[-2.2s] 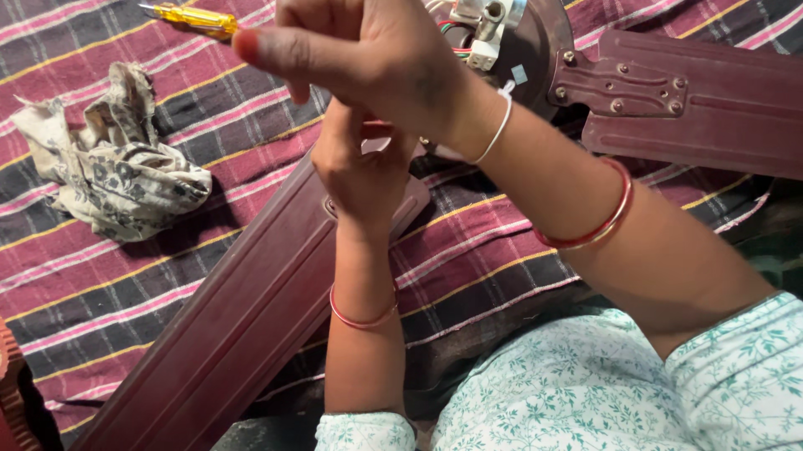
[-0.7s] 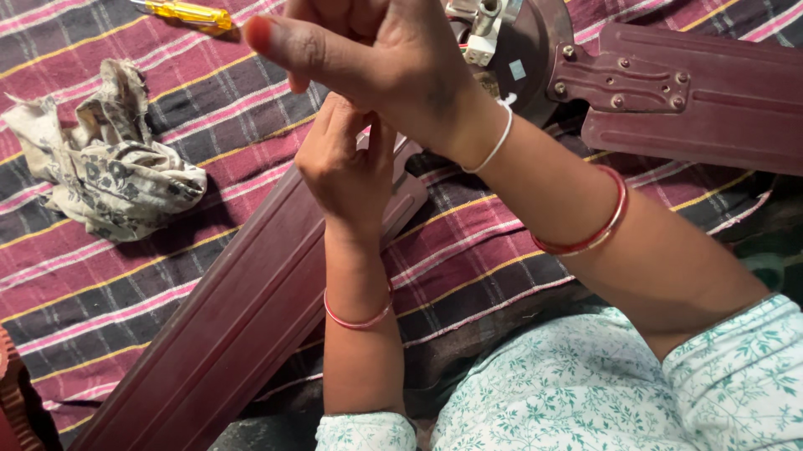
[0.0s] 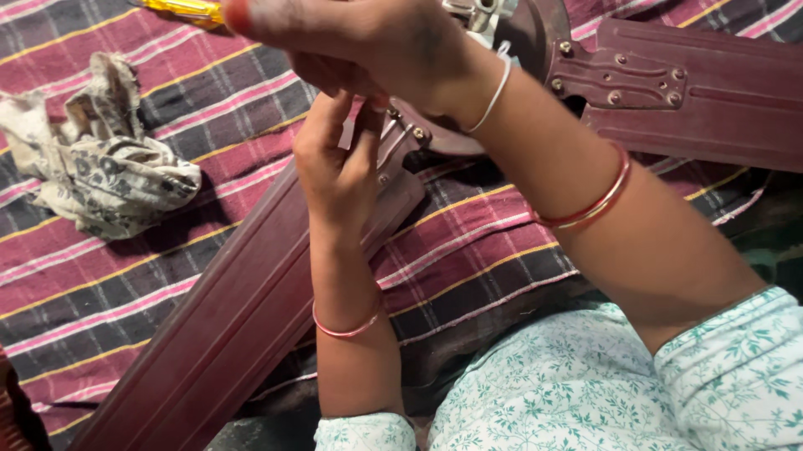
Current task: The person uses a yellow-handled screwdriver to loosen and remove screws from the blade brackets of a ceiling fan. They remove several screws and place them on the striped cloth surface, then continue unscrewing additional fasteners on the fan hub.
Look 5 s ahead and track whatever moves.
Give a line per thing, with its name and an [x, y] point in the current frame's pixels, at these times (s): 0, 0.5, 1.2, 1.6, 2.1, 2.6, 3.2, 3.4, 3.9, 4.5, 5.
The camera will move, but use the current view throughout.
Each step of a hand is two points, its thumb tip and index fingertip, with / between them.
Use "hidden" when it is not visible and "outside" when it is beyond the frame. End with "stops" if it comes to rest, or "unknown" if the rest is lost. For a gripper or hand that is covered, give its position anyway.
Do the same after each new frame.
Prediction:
left hand: [382, 105]/[371, 72] [394, 96]/[373, 68] [395, 110]/[391, 89] [405, 95]/[393, 83] [408, 97]/[376, 70] [392, 98]/[381, 59] [385, 107]/[384, 77] [382, 111]/[380, 78] [396, 93]/[377, 48] [399, 93]/[396, 71] [390, 79]/[369, 57]
right hand: [272, 19]/[265, 57] outside/[342, 31] [308, 51]/[258, 29] [315, 32]/[316, 38] [292, 12]/[338, 72] [330, 19]/[315, 13] [309, 24]/[286, 22] [295, 22]/[297, 46] [334, 20]/[334, 26] [343, 21]/[276, 33] [320, 25]/[296, 2]

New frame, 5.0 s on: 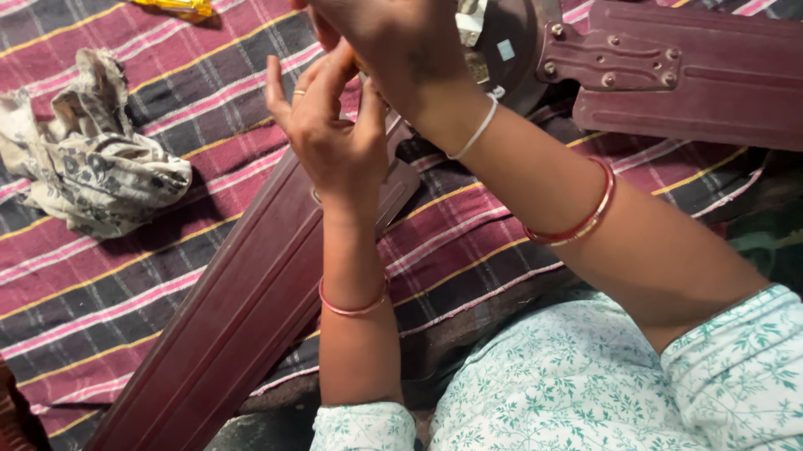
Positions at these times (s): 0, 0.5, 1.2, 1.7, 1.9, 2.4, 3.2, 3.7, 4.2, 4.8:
yellow-handled screwdriver with black collar: [384, 75] [375, 83] [365, 53] [358, 30] [366, 25] [385, 13] [370, 33] hidden hidden [386, 41]
left hand: [383, 69]/[361, 47] [393, 81]/[366, 61] [402, 73]/[347, 47] [392, 77]/[370, 61] [391, 60]/[350, 59] [387, 71]/[371, 55] [400, 82]/[383, 68] [413, 76]/[369, 51] [407, 66]/[360, 43] [398, 68]/[370, 36]
right hand: [309, 13]/outside [304, 42]/[257, 11] [307, 15]/[308, 43] outside/[357, 62] [315, 29]/[324, 42] outside/[387, 46] outside/[293, 46] [309, 48]/[286, 35] [333, 26]/[333, 24] [357, 19]/[364, 17]

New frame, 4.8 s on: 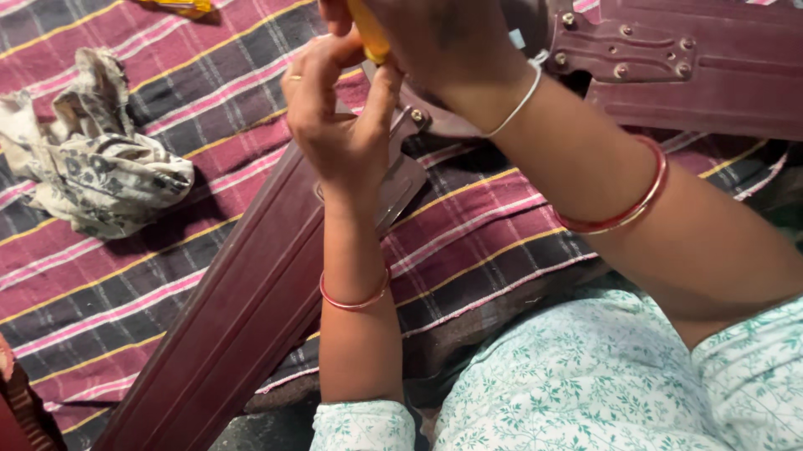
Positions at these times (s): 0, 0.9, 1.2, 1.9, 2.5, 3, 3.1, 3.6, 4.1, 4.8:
yellow-handled screwdriver with black collar: [373, 40] [375, 83] [376, 86] [376, 79] [379, 76] [388, 29] [395, 18] [393, 70] [395, 51] [385, 39]
left hand: [386, 67]/[356, 36] [393, 76]/[363, 63] [392, 84]/[376, 71] [383, 83]/[374, 67] [389, 82]/[379, 67] [392, 78]/[368, 45] [398, 76]/[370, 39] [406, 84]/[380, 61] [404, 75]/[382, 59] [392, 66]/[369, 49]
right hand: [341, 19]/[348, 17] outside/[321, 71] outside/[330, 72] outside/[338, 66] outside/[344, 59] outside/[372, 43] outside/[363, 22] [344, 17]/[335, 21] outside/[359, 3] outside/[356, 17]

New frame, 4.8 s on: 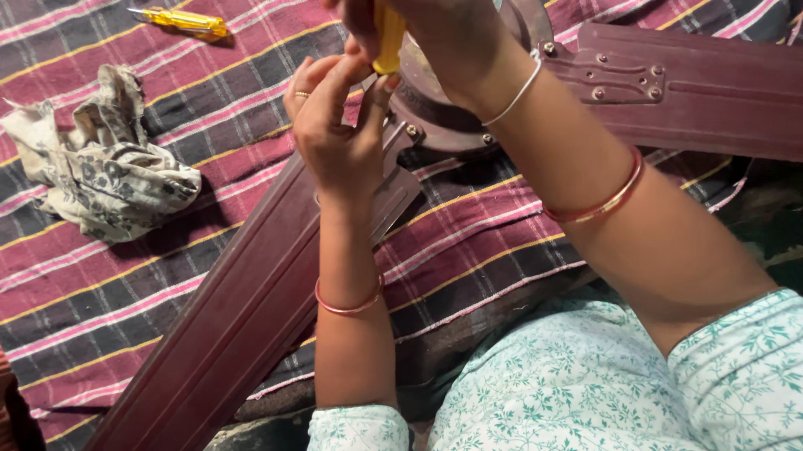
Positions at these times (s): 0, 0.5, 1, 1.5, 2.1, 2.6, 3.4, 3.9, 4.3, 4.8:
yellow-handled screwdriver with black collar: [388, 50] [370, 67] [365, 22] [529, 121] [487, 180] stops
left hand: [393, 77]/[372, 59] [389, 77]/[355, 44] [394, 93]/[356, 50] [387, 118]/[386, 103] [391, 112]/[374, 113] [381, 121]/[375, 112] [389, 116]/[375, 115] [382, 117]/[374, 113] [385, 127]/[377, 108] [376, 112]/[359, 109]
right hand: outside/[360, 28] [316, 0]/[316, 51] [310, 19]/[325, 52] [588, 17]/[545, 61] [479, 144]/[466, 155] [475, 151]/[467, 162] unknown

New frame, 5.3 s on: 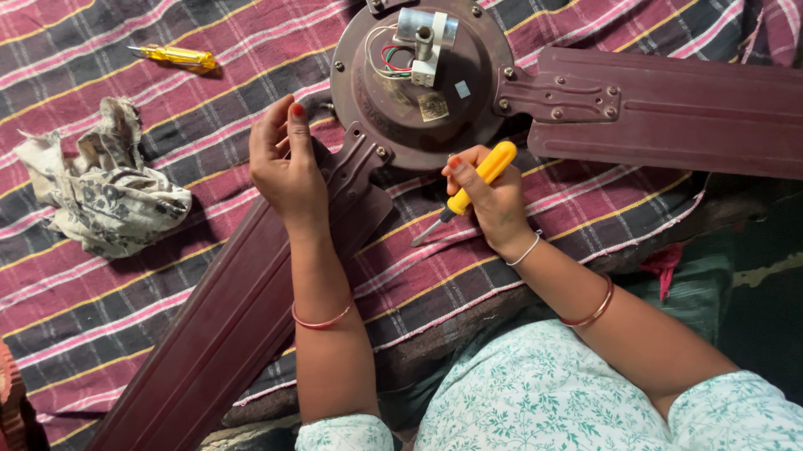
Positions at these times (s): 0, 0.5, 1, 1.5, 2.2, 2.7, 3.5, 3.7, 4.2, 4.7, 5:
yellow-handled screwdriver with black collar: [470, 189] [457, 118] [423, 103] [401, 87] [381, 75] [369, 63] [380, 80] [383, 84] [390, 94] [374, 109] [367, 114]
small metal screw: hidden [318, 117] [301, 104] stops
left hand: [297, 107]/[292, 98] [299, 107]/[300, 105] [301, 103]/[302, 103] [301, 104]/[303, 103] [307, 107]/[304, 104] [377, 138]/[365, 109] [398, 135]/[385, 130] [401, 135]/[381, 127] [388, 134]/[381, 107] [393, 125]/[369, 116] [386, 135]/[369, 114]
right hand: [458, 159]/[451, 174] [428, 97]/[436, 116] [370, 92]/[404, 107] [334, 102]/[386, 99] [321, 85]/[376, 82] [312, 80]/[340, 89] [346, 39]/[372, 108] [353, 47]/[394, 117] [330, 5]/[411, 72] outside/[363, 47] [344, 28]/[346, 83]

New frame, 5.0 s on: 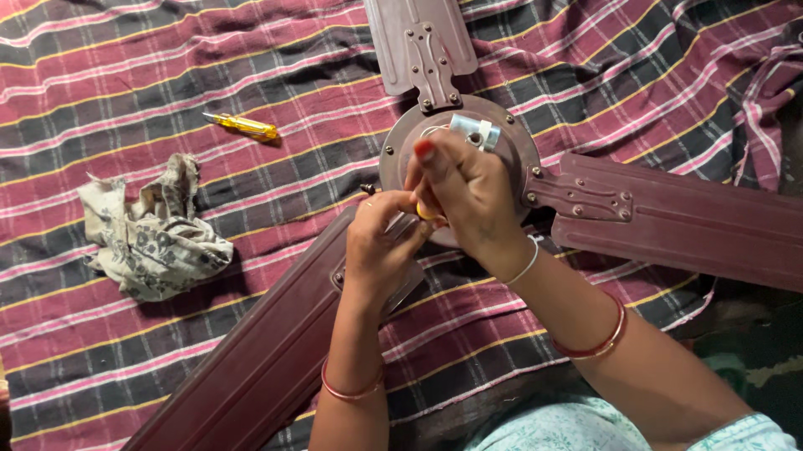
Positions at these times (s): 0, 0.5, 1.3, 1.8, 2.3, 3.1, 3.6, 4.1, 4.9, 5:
yellow-handled screwdriver with black collar: [427, 208] [433, 207] [445, 195] [438, 187] [433, 200] [455, 201] [441, 193] [442, 192] [446, 189] [442, 199]
left hand: [433, 224]/[422, 206] [432, 223]/[426, 199] [425, 227]/[423, 223] [430, 226]/[427, 210] [430, 229]/[423, 211] [441, 231]/[421, 216] [441, 231]/[432, 209] [439, 228]/[424, 199] stops
right hand: [432, 152]/[418, 185] [437, 158]/[426, 179] [420, 192]/[410, 191] [419, 185]/[412, 187] [404, 197]/[421, 201] [409, 192]/[405, 180] [414, 209]/[359, 136] [413, 209]/[368, 195] [428, 212]/[378, 186] [434, 218]/[372, 189]

